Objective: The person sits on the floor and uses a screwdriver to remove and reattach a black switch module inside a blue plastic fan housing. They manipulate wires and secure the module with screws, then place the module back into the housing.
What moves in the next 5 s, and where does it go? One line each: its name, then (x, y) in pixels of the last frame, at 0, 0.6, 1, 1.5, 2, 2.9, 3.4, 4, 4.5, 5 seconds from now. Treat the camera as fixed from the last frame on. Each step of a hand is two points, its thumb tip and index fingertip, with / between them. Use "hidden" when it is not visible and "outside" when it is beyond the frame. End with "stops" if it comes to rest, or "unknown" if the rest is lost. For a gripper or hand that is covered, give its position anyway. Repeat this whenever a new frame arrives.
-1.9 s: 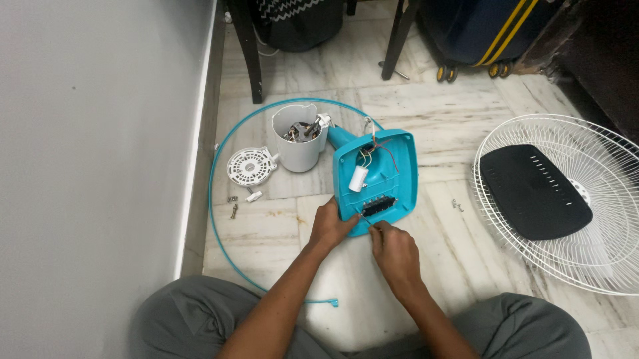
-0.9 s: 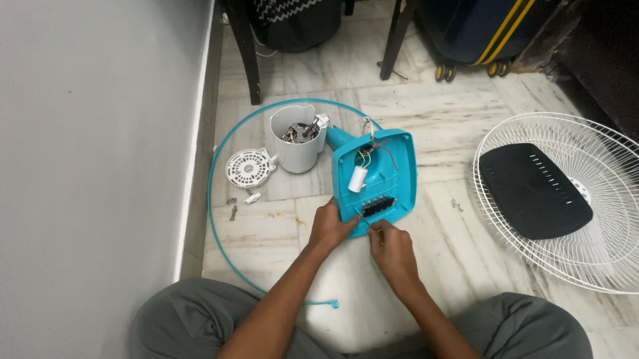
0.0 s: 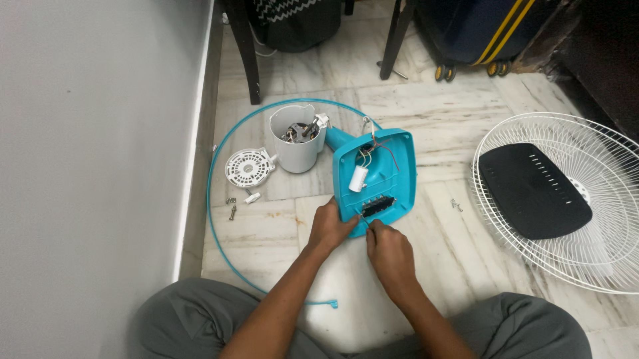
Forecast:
blue plastic fan housing: (374, 181) (374, 182) (374, 182) (373, 181) (372, 181) (365, 206) stops
yellow-handled screwdriver: (371, 228) (375, 236) (370, 228) (371, 232) (378, 231) (402, 220) (397, 217) (403, 215) (408, 215) (422, 210)
white cylindrical capacitor: (357, 178) (357, 178) (357, 178) (357, 178) (357, 178) (357, 178) (351, 196) (346, 197) stops
left hand: (359, 217)/(346, 205) (359, 219)/(346, 204) (358, 218)/(347, 205) (358, 217)/(346, 205) (354, 215)/(344, 199) (336, 208)/(317, 167) (358, 198)/(344, 181) (352, 204)/(341, 186) (350, 202)/(340, 189) (345, 204)/(336, 191)
right hand: (370, 231)/(373, 234) (376, 226)/(373, 231) (371, 232)/(374, 234) (369, 226)/(370, 233) (375, 232)/(377, 233) (382, 220)/(385, 218) (376, 214)/(377, 213) (382, 212)/(382, 211) (385, 210)/(386, 210) (401, 201)/(403, 211)

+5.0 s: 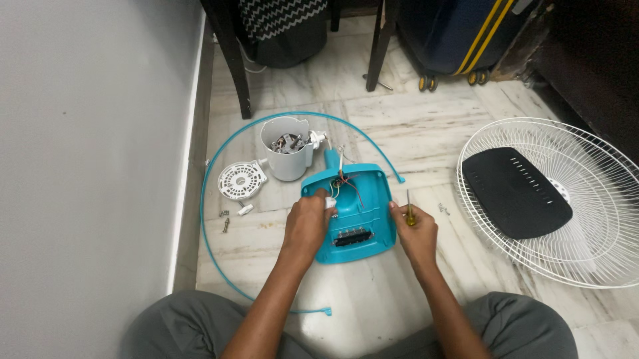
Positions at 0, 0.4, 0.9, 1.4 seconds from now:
yellow-handled screwdriver: (409, 213) (404, 215) (411, 215) (363, 198)
left hand: (335, 210)/(326, 198) (331, 207)/(325, 201) (338, 207)/(326, 196) (343, 187)/(337, 162)
right hand: (389, 205)/(392, 215) (390, 209)/(398, 207) (391, 206)/(399, 197) (357, 191)/(353, 174)

